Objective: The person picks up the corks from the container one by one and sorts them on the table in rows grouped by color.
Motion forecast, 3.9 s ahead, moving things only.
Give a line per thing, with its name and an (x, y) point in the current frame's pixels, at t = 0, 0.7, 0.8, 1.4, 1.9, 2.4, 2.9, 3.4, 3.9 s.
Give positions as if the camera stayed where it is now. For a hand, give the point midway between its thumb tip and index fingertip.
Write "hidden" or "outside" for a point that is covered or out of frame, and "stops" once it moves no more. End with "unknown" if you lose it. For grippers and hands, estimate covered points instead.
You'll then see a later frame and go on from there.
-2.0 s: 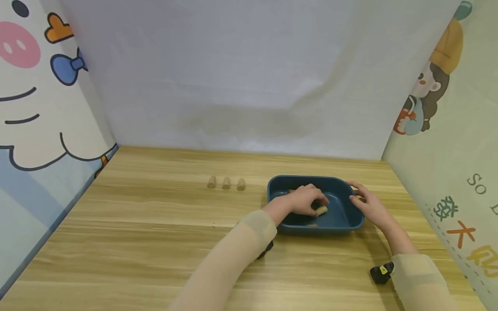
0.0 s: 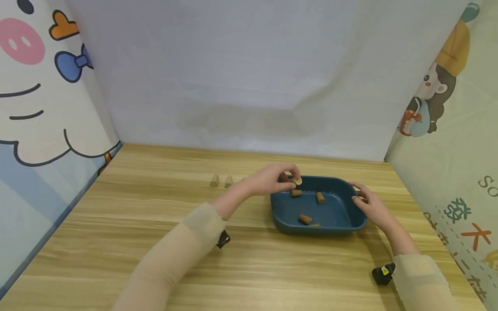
light tan cork: (297, 181) (265, 176) (258, 176) (224, 176) (208, 175) (202, 176) stops
left hand: (292, 182) (260, 178) (255, 177) (225, 175) (209, 174) (205, 175) stops

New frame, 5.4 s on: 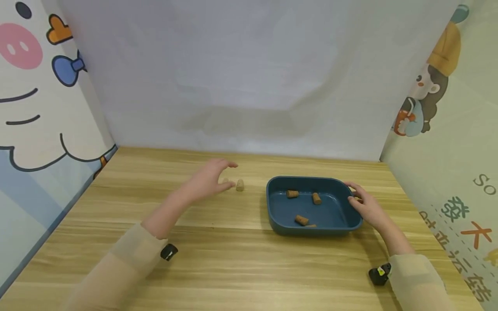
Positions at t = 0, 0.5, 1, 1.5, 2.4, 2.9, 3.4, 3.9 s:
dark brown cork: (301, 220) (301, 220) (301, 220) (301, 220) (303, 219) (306, 212) (302, 198) (284, 185)
left hand: (234, 174) (267, 188) (286, 198) (298, 210) (297, 216) (302, 208) (297, 194) (283, 185)

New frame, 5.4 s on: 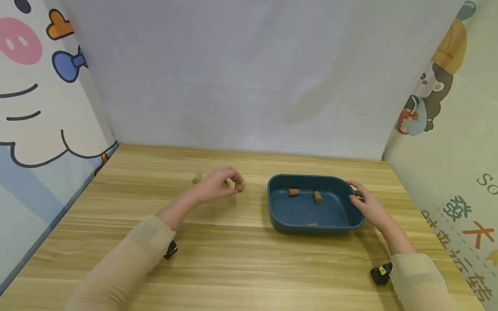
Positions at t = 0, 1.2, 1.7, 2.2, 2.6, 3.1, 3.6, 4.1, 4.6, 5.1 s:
dark brown cork: (239, 187) (240, 197) stops
left hand: (238, 186) (240, 195) (238, 193) (243, 195) (243, 195) (245, 189) (266, 188) (284, 202) (298, 215) (302, 219)

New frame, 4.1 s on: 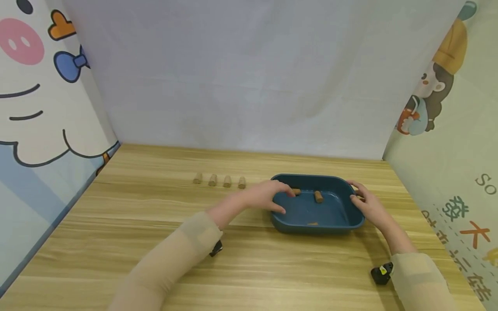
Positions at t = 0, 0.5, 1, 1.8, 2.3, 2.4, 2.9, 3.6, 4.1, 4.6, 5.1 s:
dark brown cork: (296, 192) (296, 192) (296, 192) (295, 193) (295, 193) (294, 193) (293, 196) (287, 194) (268, 182) (240, 179) (228, 189)
left hand: (284, 202) (299, 214) (302, 219) (296, 199) (292, 192) (293, 193) (293, 194) (285, 191) (267, 181) (240, 178) (228, 186)

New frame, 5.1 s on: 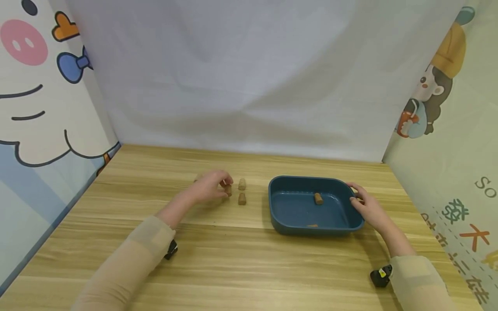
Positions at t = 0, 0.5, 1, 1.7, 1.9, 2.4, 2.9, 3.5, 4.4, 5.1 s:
left hand: (228, 188) (227, 194) (227, 193) (239, 184) (251, 186) (280, 192) (303, 196) (313, 198) (311, 203) (310, 208)

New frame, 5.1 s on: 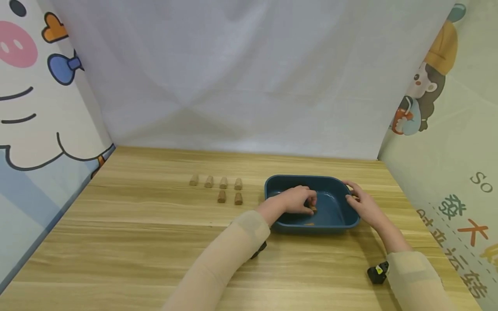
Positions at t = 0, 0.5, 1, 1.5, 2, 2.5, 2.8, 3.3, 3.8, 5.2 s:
dark brown cork: (312, 204) (311, 204) (304, 202) (275, 187) (237, 180) (213, 186) (209, 191) stops
left hand: (306, 207) (305, 205) (298, 201) (271, 187) (236, 179) (213, 184) (210, 190) (208, 192) (208, 193) (278, 199)

